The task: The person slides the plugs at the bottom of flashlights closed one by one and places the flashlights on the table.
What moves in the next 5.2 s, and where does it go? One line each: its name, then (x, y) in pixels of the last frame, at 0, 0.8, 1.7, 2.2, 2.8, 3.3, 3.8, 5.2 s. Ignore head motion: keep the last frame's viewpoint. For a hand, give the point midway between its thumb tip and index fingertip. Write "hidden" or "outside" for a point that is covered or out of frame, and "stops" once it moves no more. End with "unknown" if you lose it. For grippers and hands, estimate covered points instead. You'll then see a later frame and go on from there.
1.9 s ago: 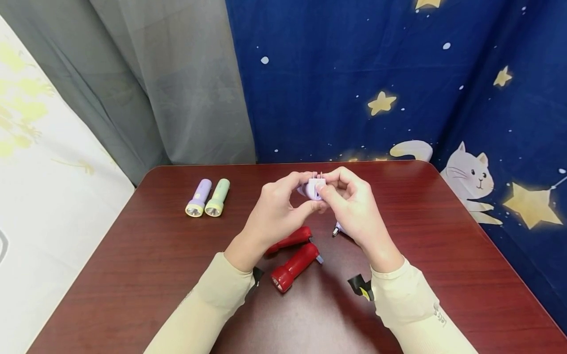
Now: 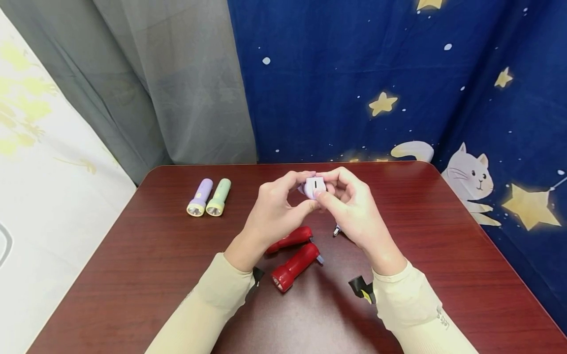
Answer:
purple flashlight with yellow rim: (312, 188) (305, 194) (307, 191) (305, 188) (280, 177) (254, 181) (245, 190) (244, 194)
left hand: (313, 190) (307, 181) (307, 179) (301, 177) (277, 161) (251, 167) (242, 178) (238, 186)
right hand: (313, 187) (311, 185) (309, 189) (306, 189) (305, 193) (305, 196) (304, 198) (304, 202)

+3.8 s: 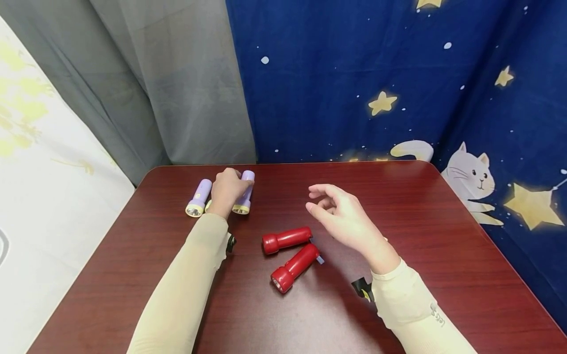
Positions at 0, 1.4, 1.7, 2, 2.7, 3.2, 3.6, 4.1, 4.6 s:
left hand: (240, 179) (237, 187) (237, 186) (237, 187) (239, 170) (247, 174) (252, 186) (266, 197) (280, 217)
right hand: (304, 199) (304, 204) (304, 203) (306, 204) (308, 203) (323, 196) (341, 194) (335, 205) (333, 207)

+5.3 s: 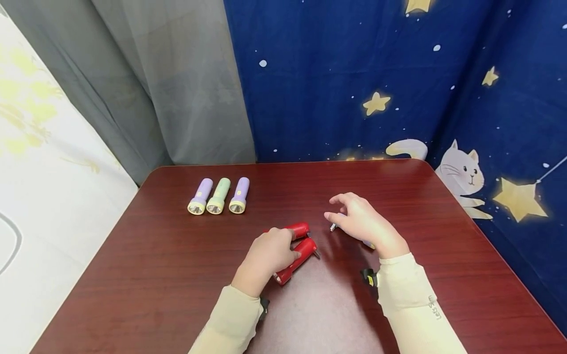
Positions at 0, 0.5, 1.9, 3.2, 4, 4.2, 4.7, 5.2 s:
red flashlight: (295, 262) (296, 260) (294, 188) (305, 187) stops
left hand: (292, 252) (292, 256) (289, 179) (301, 183) (303, 186) (302, 187) (304, 192) (307, 193)
right hand: (323, 209) (323, 212) (309, 182) (301, 184) (300, 185) (301, 185) (304, 181) (304, 181)

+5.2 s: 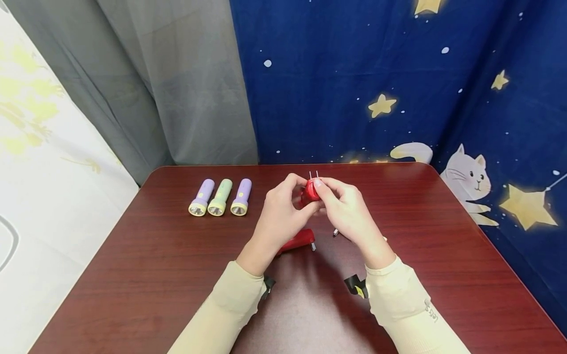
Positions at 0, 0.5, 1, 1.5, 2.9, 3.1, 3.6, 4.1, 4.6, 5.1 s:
red flashlight: (311, 191) (308, 191) (310, 190) (309, 189) (310, 187) (310, 187) (306, 185) (302, 186) (287, 182) (270, 188)
left hand: (310, 195) (309, 196) (307, 192) (307, 191) (304, 189) (304, 188) (305, 188) (301, 175) (287, 163) (268, 172)
right hand: (308, 184) (306, 182) (307, 180) (307, 179) (306, 183) (306, 182) (307, 178) (304, 181) (304, 188) (296, 197)

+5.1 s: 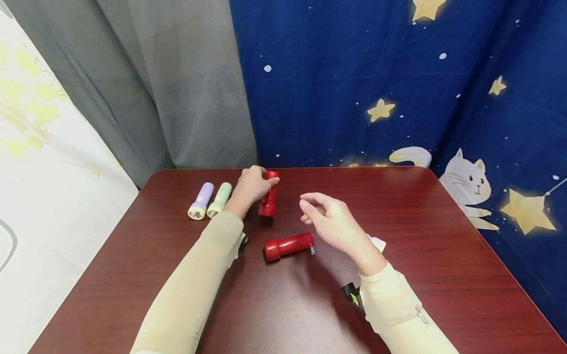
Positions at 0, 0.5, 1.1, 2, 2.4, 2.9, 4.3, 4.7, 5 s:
red flashlight: (269, 193) (266, 198) (264, 202) (260, 199) stops
red flashlight: (288, 246) (288, 246) (288, 246) (290, 247) (302, 218) (308, 221) (300, 208) (302, 205) (298, 202)
left hand: (267, 176) (264, 179) (264, 187) (293, 164) (280, 163) (294, 203) (305, 208) (305, 204) (302, 200)
right hand: (295, 202) (284, 221) (285, 236) (294, 248) (301, 218) (303, 207) (304, 193) stops

